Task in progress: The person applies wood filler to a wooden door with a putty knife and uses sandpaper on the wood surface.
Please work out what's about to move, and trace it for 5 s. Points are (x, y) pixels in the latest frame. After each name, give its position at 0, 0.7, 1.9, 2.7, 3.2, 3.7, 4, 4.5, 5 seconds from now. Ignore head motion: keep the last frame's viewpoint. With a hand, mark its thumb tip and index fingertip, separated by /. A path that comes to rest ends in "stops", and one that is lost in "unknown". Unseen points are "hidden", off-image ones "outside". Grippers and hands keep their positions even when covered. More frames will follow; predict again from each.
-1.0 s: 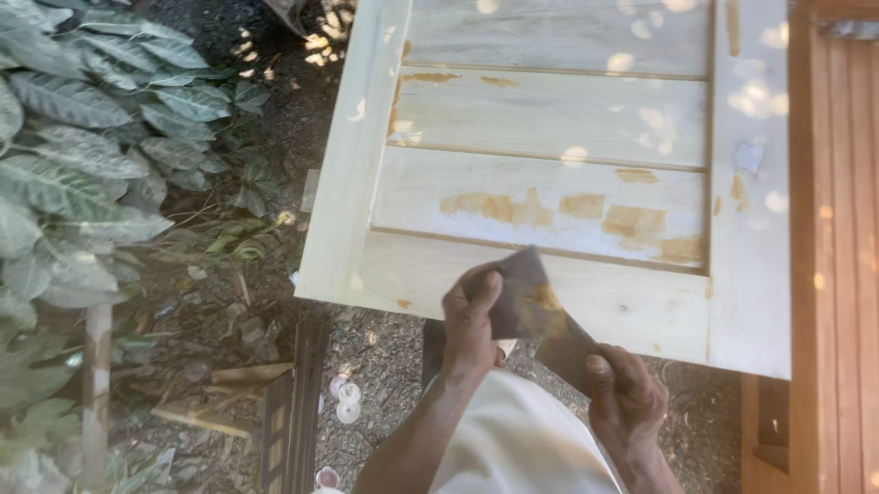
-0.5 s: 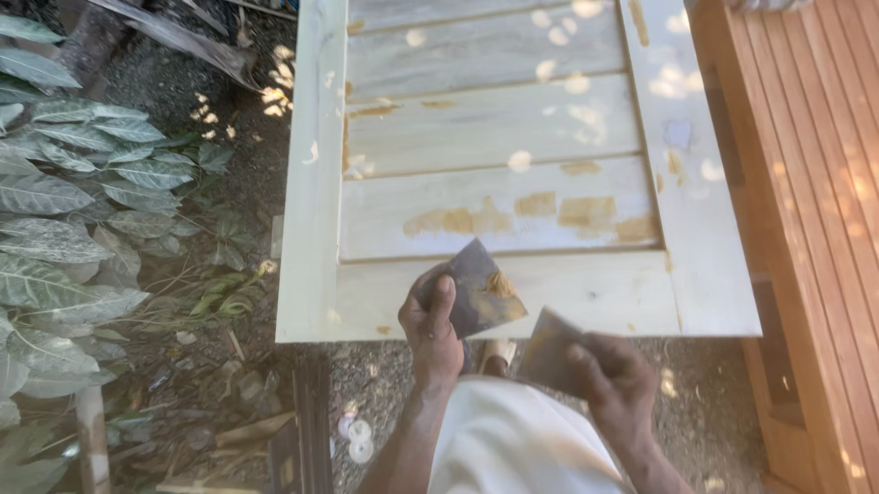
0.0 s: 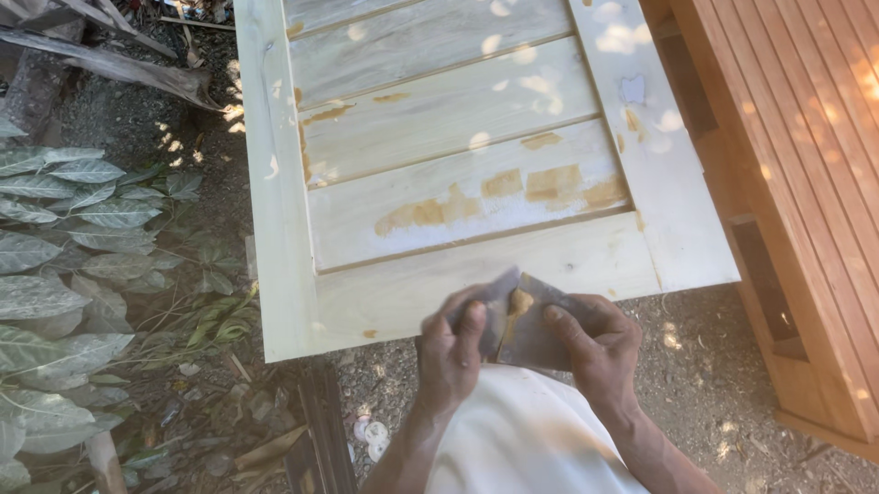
flat metal putty scraper: (494, 313) (329, 377) outside (223, 487) (256, 462) outside outside outside (405, 482)
flat metal putty scraper: (540, 324) (423, 341) (150, 416) (247, 424) (308, 433) (436, 483) outside outside (511, 491)
left hand: (482, 317)/(491, 300) (306, 383)/(315, 366) outside outside (244, 487)/(268, 433) outside/(399, 465) outside/(429, 460) outside outside/(416, 442)
right hand: (556, 310)/(559, 298) (433, 348)/(424, 341) (149, 415)/(154, 395) (241, 432)/(247, 404) (307, 421)/(313, 405) (435, 474)/(444, 441) outside/(481, 466) outside outside/(541, 461)

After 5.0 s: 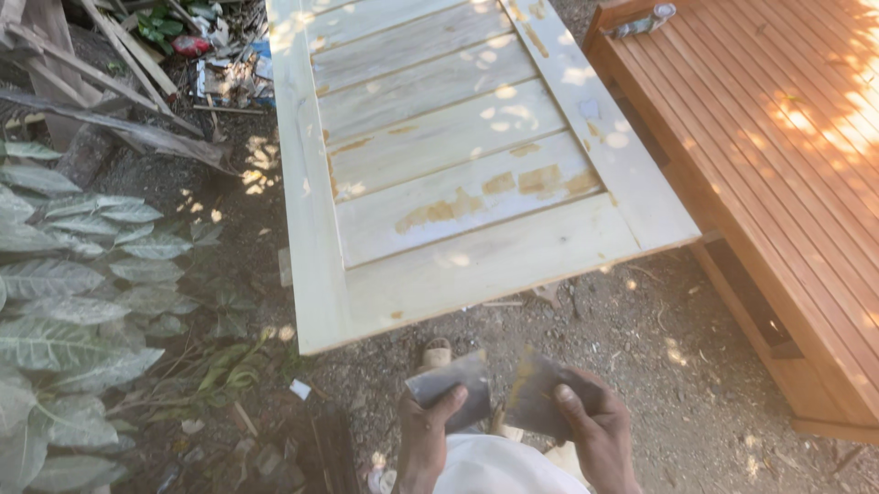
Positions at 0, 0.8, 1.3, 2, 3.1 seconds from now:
flat metal putty scraper: (452, 390) (403, 286) (393, 273) (421, 214) (461, 250)
flat metal putty scraper: (544, 394) (453, 288) (447, 275) (429, 206) (499, 289)
left hand: (465, 390)/(456, 363) (408, 290)/(444, 282) (399, 277)/(428, 259) (454, 248)/(414, 190) (460, 286)/(470, 224)
right hand: (567, 388)/(566, 368) (467, 273)/(465, 263) (456, 265)/(458, 256) (442, 213)/(453, 202) (486, 320)/(479, 287)

